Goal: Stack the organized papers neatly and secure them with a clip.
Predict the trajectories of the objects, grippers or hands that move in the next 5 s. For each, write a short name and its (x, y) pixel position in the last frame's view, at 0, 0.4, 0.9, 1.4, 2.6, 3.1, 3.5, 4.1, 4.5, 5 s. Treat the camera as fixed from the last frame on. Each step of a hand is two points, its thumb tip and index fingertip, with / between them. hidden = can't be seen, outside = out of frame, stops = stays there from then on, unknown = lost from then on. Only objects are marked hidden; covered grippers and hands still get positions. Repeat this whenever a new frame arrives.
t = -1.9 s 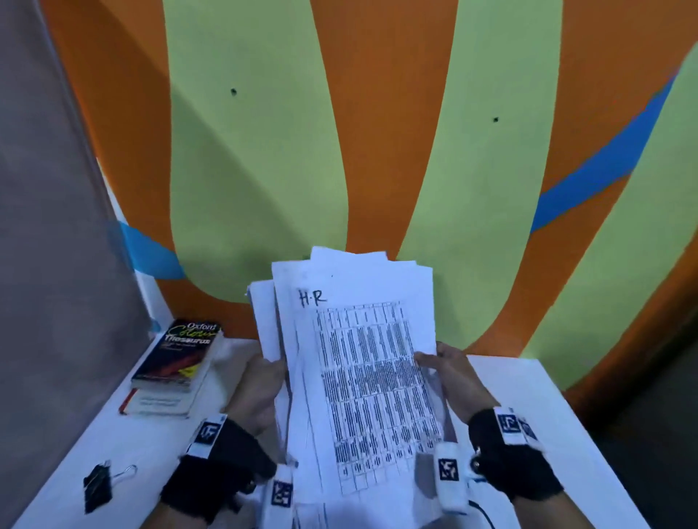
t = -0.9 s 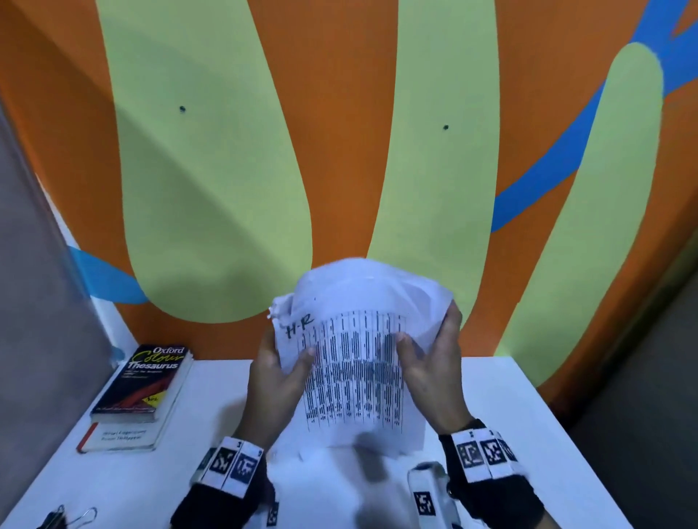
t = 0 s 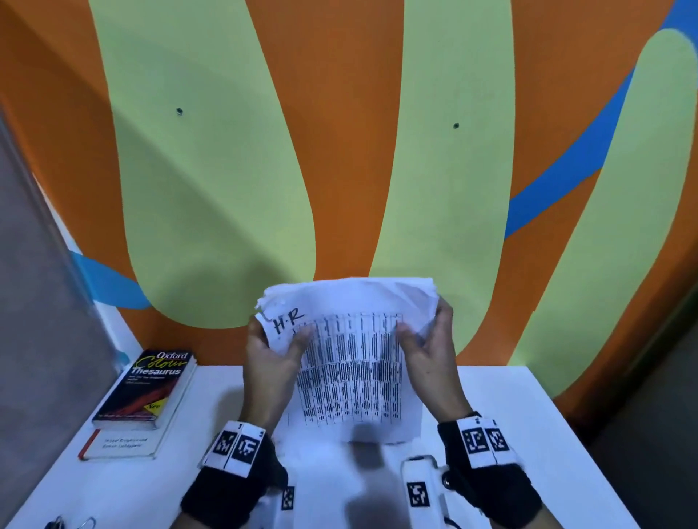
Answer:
stack of printed papers: (349, 360) (350, 349) (344, 355) (345, 360) (352, 354) (363, 378) (361, 377) (355, 378) (345, 385) (349, 361)
left hand: (307, 326)/(287, 309) (309, 327)/(296, 331) (299, 337)/(289, 332) (295, 331)/(294, 329) (278, 343)/(274, 336) (306, 376)/(282, 358) (302, 371)/(279, 358) (287, 375)/(271, 359) (263, 373)/(228, 343) (303, 321)/(304, 320)
right hand: (406, 323)/(420, 301) (404, 329)/(414, 326) (388, 338)/(406, 325) (398, 340)/(405, 326) (437, 333)/(438, 315) (435, 381)/(471, 341) (440, 373)/(456, 350) (435, 379)/(440, 372) (429, 361)/(423, 355) (411, 302)/(454, 253)

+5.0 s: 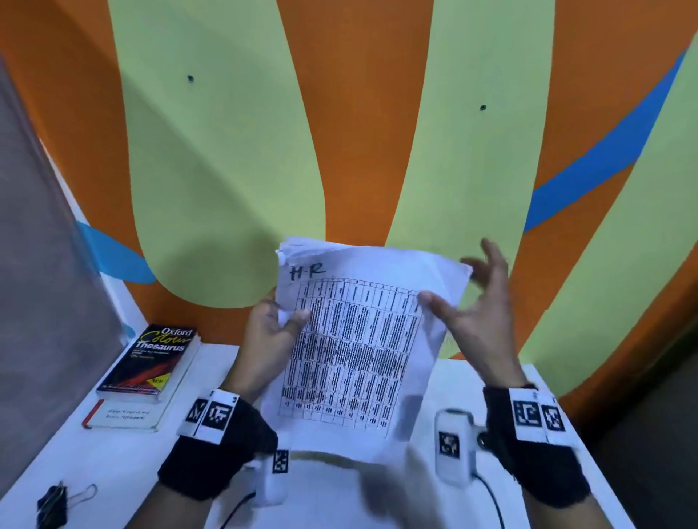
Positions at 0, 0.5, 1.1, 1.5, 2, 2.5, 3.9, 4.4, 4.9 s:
stack of printed papers: (354, 349) (360, 343) (363, 350) (365, 339) (307, 361) outside (299, 372) (355, 373) (358, 369)
black binder clip: (53, 507) (53, 507) (53, 507) (53, 507) (53, 507) (53, 507) (348, 348) (397, 346) (395, 366)
left hand: (309, 305)/(310, 304) (316, 328)/(310, 332) (325, 318)/(317, 324) (325, 333)/(309, 355) (273, 302)/(259, 326) outside (263, 320)/(264, 326) (323, 322)/(306, 352) (323, 303)/(324, 309)
right hand: (422, 293)/(472, 244) (404, 337)/(424, 314) (412, 330)/(425, 310) (417, 339)/(423, 335) (366, 330)/(373, 315) (117, 468)/(141, 473) (378, 355)/(383, 358) (409, 371)/(408, 371) (402, 390)/(402, 391)

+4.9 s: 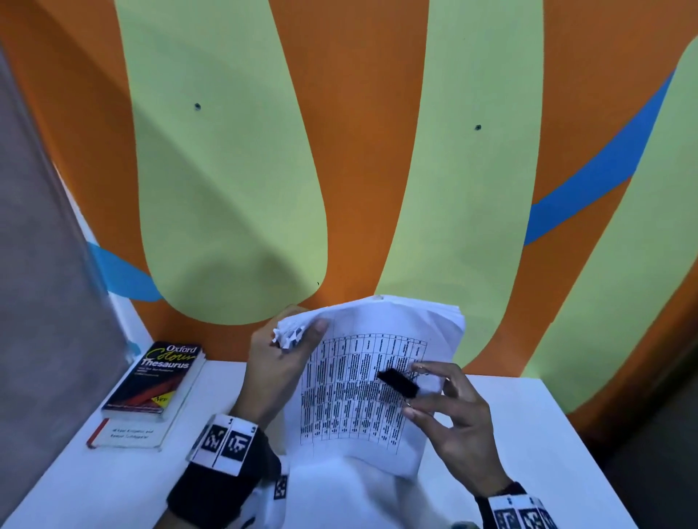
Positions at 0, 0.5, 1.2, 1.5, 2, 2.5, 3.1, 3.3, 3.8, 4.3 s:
stack of printed papers: (360, 387) (359, 384) (357, 401) (356, 396) (351, 396) (357, 412) (346, 392) (357, 359) (360, 387) (345, 467)
black binder clip: (398, 383) (422, 294) (357, 311) (364, 316) (355, 311) (367, 326) (351, 297) (352, 277) (354, 282) (340, 378)
left hand: (325, 321)/(325, 326) (329, 316)/(329, 326) (346, 333)/(351, 339) (336, 323)/(343, 327) (323, 315)/(323, 331) (339, 325)/(340, 339) (316, 302)/(314, 316) (316, 286)/(313, 299) (317, 392)/(319, 388) (296, 471)/(288, 439)
right hand: (405, 408)/(406, 408) (446, 318)/(451, 313) (378, 304)/(382, 306) (380, 315)/(383, 313) (353, 334)/(352, 276) (352, 377)/(376, 343) (415, 323)/(418, 310) (429, 306)/(435, 293) (409, 411)/(413, 393) (406, 475)/(409, 459)

